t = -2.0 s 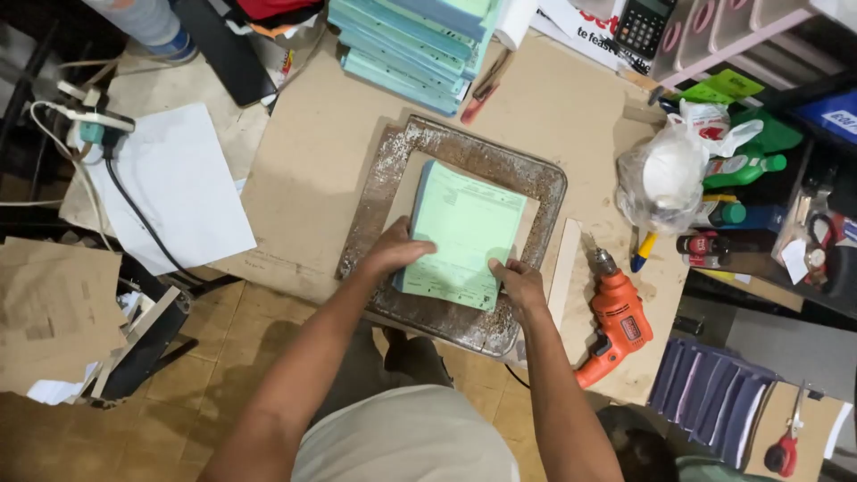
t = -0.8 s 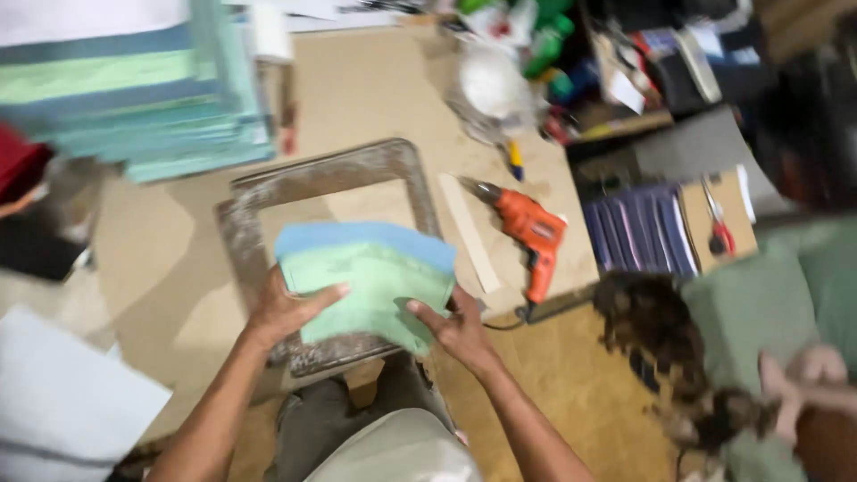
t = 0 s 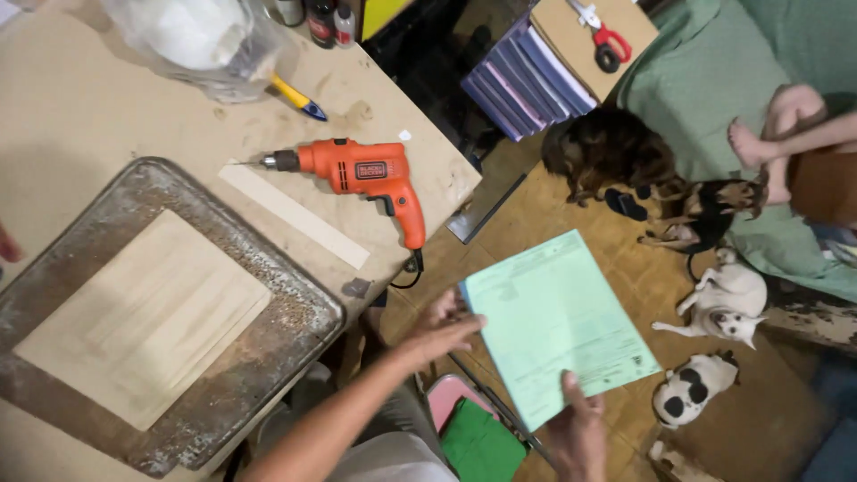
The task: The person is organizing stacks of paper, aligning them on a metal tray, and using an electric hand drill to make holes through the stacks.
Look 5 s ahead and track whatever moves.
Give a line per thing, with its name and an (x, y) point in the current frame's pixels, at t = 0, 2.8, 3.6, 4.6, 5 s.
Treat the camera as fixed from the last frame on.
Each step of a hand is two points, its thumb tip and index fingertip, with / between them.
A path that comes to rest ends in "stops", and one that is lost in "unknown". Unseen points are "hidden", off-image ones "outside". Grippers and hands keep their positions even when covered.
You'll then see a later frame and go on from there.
dark-handled utility knife: hidden outside outside outside (245, 282)
left hand: (486, 320)/(468, 281) (221, 282)/(183, 263) outside outside outside

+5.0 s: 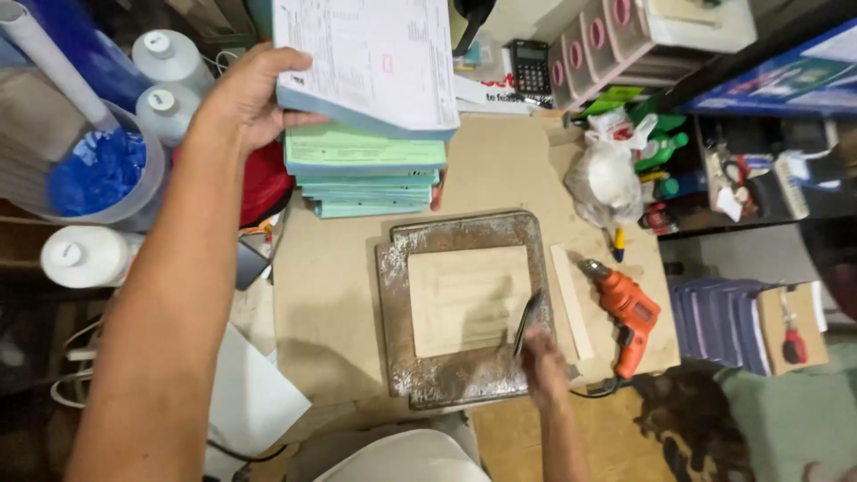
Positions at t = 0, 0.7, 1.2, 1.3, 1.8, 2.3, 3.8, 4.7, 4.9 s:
white-topped stack of printed forms: (368, 60) (448, 264) (486, 361) (498, 372) (506, 276) (507, 291) (529, 279) (517, 286) (503, 287)
dark-handled utility knife: (528, 323) (371, 88) (406, 117) stops
right hand: (527, 332)/(530, 332) (393, 123)/(396, 106) (530, 354)/(539, 337) (544, 356)/(531, 341) (564, 288)/(554, 275) (555, 297)/(541, 277) (553, 299)/(552, 290) (552, 304)/(555, 267) (515, 314)/(520, 245)

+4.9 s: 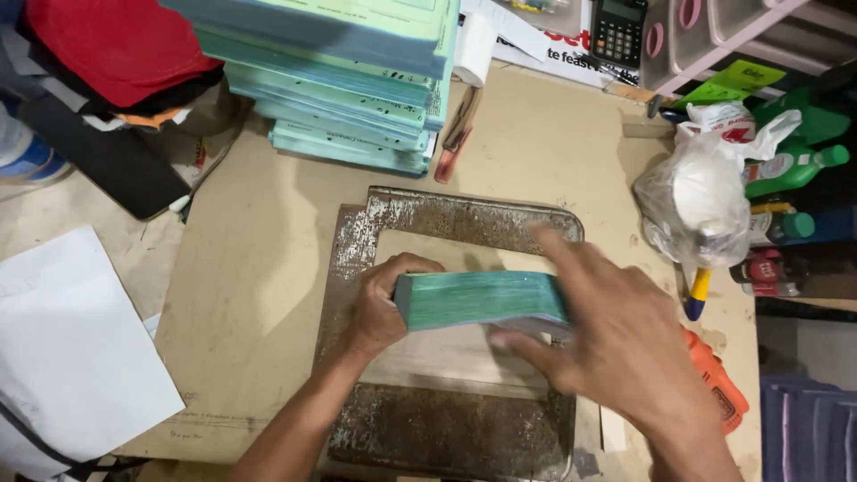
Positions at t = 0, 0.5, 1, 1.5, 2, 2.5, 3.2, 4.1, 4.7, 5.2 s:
white-topped stack of printed forms: (502, 303) (567, 310) (539, 286) (516, 286) (534, 290) (453, 365) (467, 342) (478, 347) (478, 332) (460, 336)
left hand: (446, 309)/(434, 274) (425, 310)/(429, 260) (455, 294)/(443, 254) (435, 299)/(415, 262) (457, 290)/(441, 226) (479, 324)/(466, 261) (495, 315)/(479, 251) (488, 297)/(475, 271) (507, 309)/(490, 285) (412, 270)/(408, 254)
right hand: (505, 347)/(540, 227) (629, 352)/(653, 300) (563, 323)/(566, 314) (548, 317)/(565, 301) (561, 336)/(585, 310) (471, 421)/(472, 410) (440, 471)/(436, 451) (461, 408)/(495, 393) (482, 391)/(534, 366) (477, 385)/(532, 363)

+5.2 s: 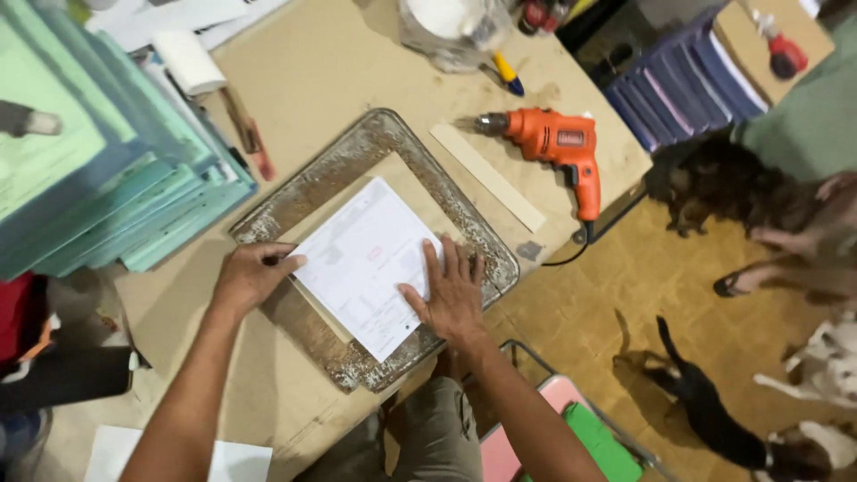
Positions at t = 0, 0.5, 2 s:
left hand: (300, 258)/(293, 248) (287, 250)/(286, 242) (336, 300)/(326, 307)
right hand: (399, 284)/(425, 237) (450, 227)/(448, 215) (427, 226)/(428, 216)

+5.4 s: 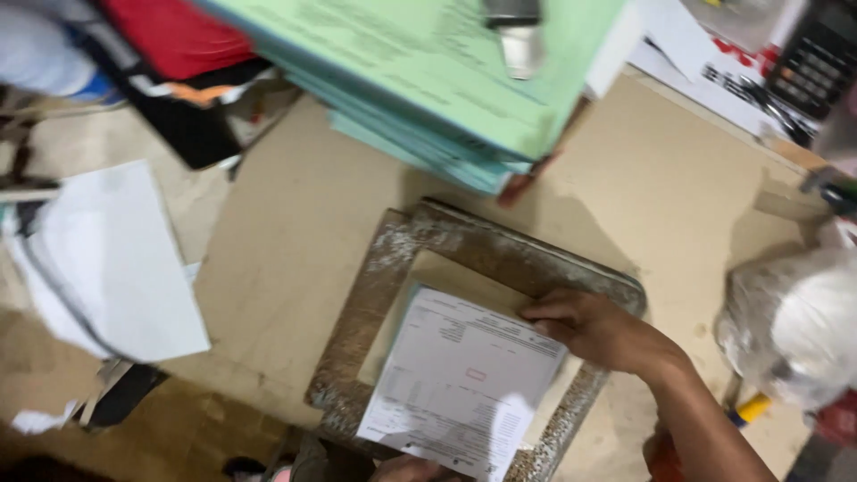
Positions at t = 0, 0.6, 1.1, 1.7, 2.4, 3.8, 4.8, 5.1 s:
white-topped stack of printed forms: (462, 384) (454, 381) (429, 413) (431, 409) (444, 395) (459, 383) (449, 390) (451, 389)
thin wooden strip: hidden hidden (560, 339) (444, 433) (384, 329) (393, 318) stops
left hand: (437, 458)/(451, 452) (425, 454)/(433, 454) (423, 473)/(423, 420) (376, 471)/(374, 411) (364, 361)/(366, 367) (378, 360)/(384, 372) (382, 356)/(392, 323) (380, 356)/(394, 318)
right hand: (537, 326)/(517, 315) (533, 332)/(508, 314) (603, 400)/(588, 383) (406, 464)/(401, 471) (515, 415)/(532, 395) (532, 400)/(542, 383) (526, 405)/(521, 386) (527, 406)/(546, 387)

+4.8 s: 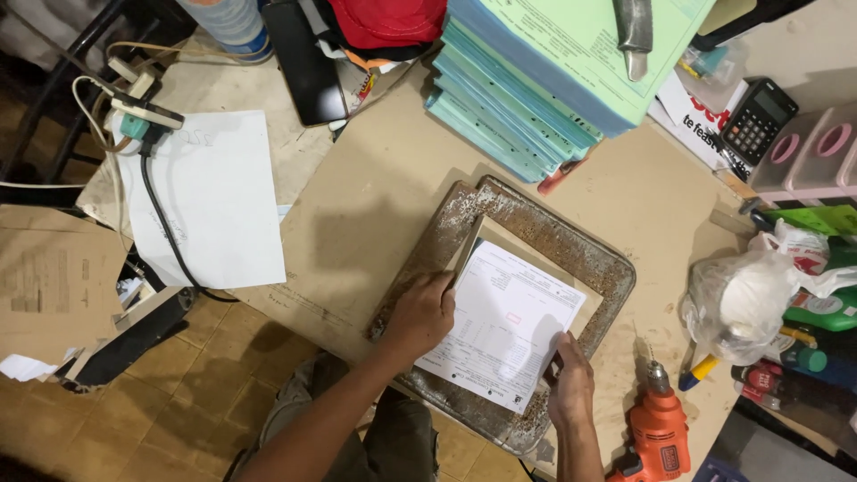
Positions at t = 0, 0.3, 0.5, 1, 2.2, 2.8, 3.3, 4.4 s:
white-topped stack of printed forms: (502, 323) (501, 325) (499, 325) (503, 324) (512, 332) stops
thin wooden strip: (462, 262) (463, 262) (463, 261) (465, 270) (476, 285) (454, 271) (391, 258) (371, 276)
left hand: (453, 291)/(453, 272) (452, 290)/(455, 267) (454, 290)/(454, 268) (456, 293)/(451, 278) (472, 310)/(459, 285) (441, 298)/(429, 277) (415, 306)/(389, 275) (465, 356)/(444, 341)
right hand: (560, 338)/(550, 330) (561, 338)/(567, 335) (557, 342)/(569, 333) (566, 350)/(562, 336) (547, 373)/(549, 358) (575, 390)/(562, 368) (563, 427)/(548, 407) (561, 410)/(549, 388)

